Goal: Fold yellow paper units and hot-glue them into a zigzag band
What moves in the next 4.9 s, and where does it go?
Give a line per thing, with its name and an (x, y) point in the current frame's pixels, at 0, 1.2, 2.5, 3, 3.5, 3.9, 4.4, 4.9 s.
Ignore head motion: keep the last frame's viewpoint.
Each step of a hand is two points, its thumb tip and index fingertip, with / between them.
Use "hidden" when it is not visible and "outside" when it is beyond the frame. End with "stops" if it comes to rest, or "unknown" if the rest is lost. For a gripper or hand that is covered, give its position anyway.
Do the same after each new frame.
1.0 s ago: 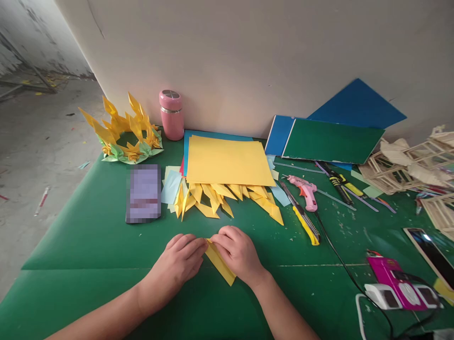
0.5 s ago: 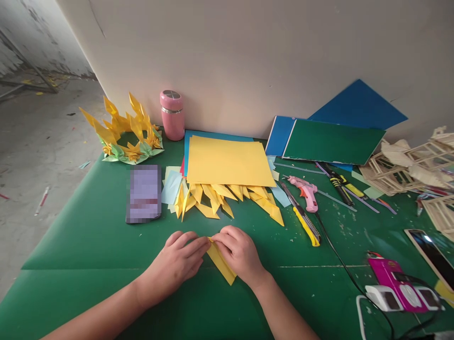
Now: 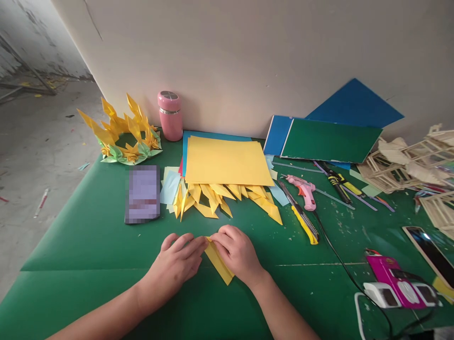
right hand: (218, 237)/(210, 243) (226, 235)/(221, 236) (215, 237)/(211, 243) (214, 238)/(209, 244) (213, 241)/(208, 246) (214, 243)/(207, 244) (215, 243)/(208, 245) (229, 249)/(222, 247)

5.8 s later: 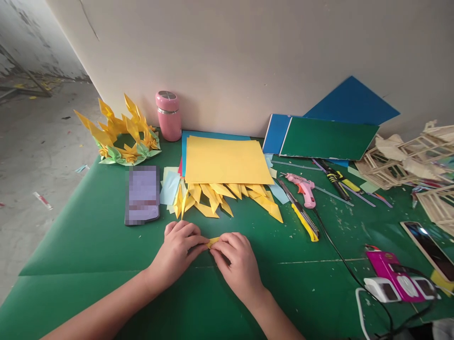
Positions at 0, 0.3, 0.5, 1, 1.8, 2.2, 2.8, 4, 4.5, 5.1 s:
left hand: (206, 240)/(208, 243) (206, 239)/(208, 244) (204, 237)/(208, 244) (203, 239)/(207, 243) (205, 238)/(205, 241) (202, 235)/(208, 241) (202, 252)/(212, 249) (197, 256)/(214, 247) (197, 253)/(212, 247) (195, 249)/(211, 247)
right hand: (215, 246)/(211, 253) (213, 246)/(209, 250) (214, 244)/(211, 249) (215, 243)/(213, 248) (215, 242)/(214, 245) (221, 247)/(214, 245) (219, 237)/(212, 242) (220, 234)/(214, 236) (219, 235)/(218, 238) (216, 233)/(221, 238)

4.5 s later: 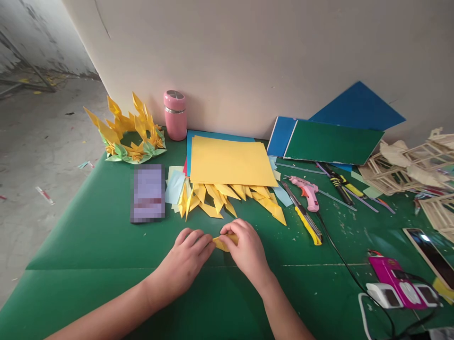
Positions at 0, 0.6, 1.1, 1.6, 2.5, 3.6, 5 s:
small folded yellow paper: (223, 243) (221, 242) (225, 243) (233, 244) (221, 232) (209, 238) (219, 241)
left hand: (201, 252)/(216, 246) (199, 248)/(214, 246) (199, 249)/(214, 250) (211, 261)/(214, 269) (202, 265)/(214, 254) (213, 272)/(224, 261) (220, 281)/(230, 264)
right hand: (223, 234)/(222, 238) (220, 233)/(225, 238) (228, 224)/(233, 232) (202, 237)/(208, 242) (208, 253)/(211, 267) (219, 245)/(223, 234) (218, 226)/(217, 229)

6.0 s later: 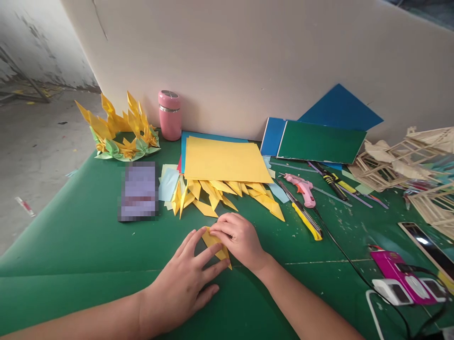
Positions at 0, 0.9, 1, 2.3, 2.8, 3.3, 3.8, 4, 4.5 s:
small folded yellow paper: (216, 246) (217, 244) (216, 244) (218, 235) (222, 238) (223, 238) (220, 237) stops
left hand: (217, 283)/(230, 263) (212, 283)/(233, 263) (213, 282)/(233, 263) (195, 242)/(211, 237) (196, 248)/(218, 248) (196, 246)/(218, 248) (204, 247)/(216, 252) (214, 249)/(213, 252) (212, 246)/(212, 253)
right hand: (212, 227)/(210, 234) (216, 227)/(211, 233) (217, 228)/(211, 234) (218, 241)/(210, 229) (230, 241)/(215, 243) (222, 250)/(220, 248) (220, 249)/(221, 253) (218, 248)/(221, 253) (219, 244)/(225, 250)

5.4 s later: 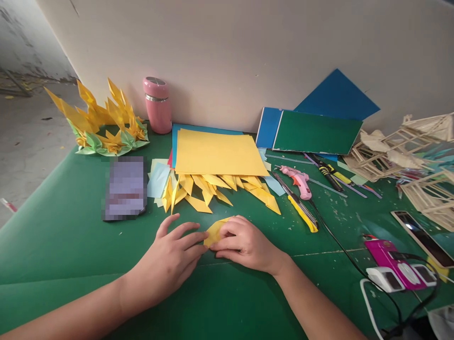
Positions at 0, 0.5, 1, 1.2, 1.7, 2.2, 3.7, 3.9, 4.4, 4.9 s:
small folded yellow paper: (216, 232) (218, 236) (225, 238) (224, 239) (224, 241) (220, 245) (221, 244) (221, 244) (224, 243) (216, 243)
left hand: (197, 250)/(207, 255) (196, 250)/(213, 250) (206, 258)/(213, 250) (205, 259)/(215, 249) (205, 256)/(216, 250) (204, 255)/(214, 251) (206, 253)/(214, 250) (206, 254)/(214, 250) (204, 255)/(214, 251) (199, 254)/(211, 257)
right hand: (213, 254)/(211, 252) (219, 234)/(209, 226) (220, 240)/(214, 233) (220, 241)/(217, 236) (214, 234)/(216, 239) (217, 235)/(215, 242) (225, 238)/(216, 244) (226, 238)/(219, 246) (232, 233)/(225, 241) (216, 250)/(213, 249)

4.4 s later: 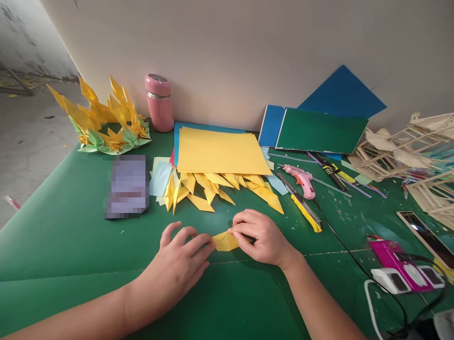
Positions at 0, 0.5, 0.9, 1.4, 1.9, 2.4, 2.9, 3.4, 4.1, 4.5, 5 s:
left hand: (207, 253)/(216, 249) (201, 251)/(213, 255) (200, 250)/(217, 254) (203, 253)/(217, 250) (203, 250)/(216, 247) (164, 197)/(149, 179) (212, 265)/(219, 252) (220, 279)/(223, 255) (219, 279)/(226, 254) (218, 277)/(225, 252) (221, 279)/(230, 252)
right hand: (234, 231)/(228, 239) (218, 248)/(215, 246) (222, 242)/(223, 248) (223, 241)/(225, 247) (222, 240)/(224, 243) (218, 243)/(215, 242) (219, 241)/(215, 240) (226, 236)/(216, 237) (237, 226)/(230, 228) (227, 235)/(229, 240) (227, 237)/(224, 236)

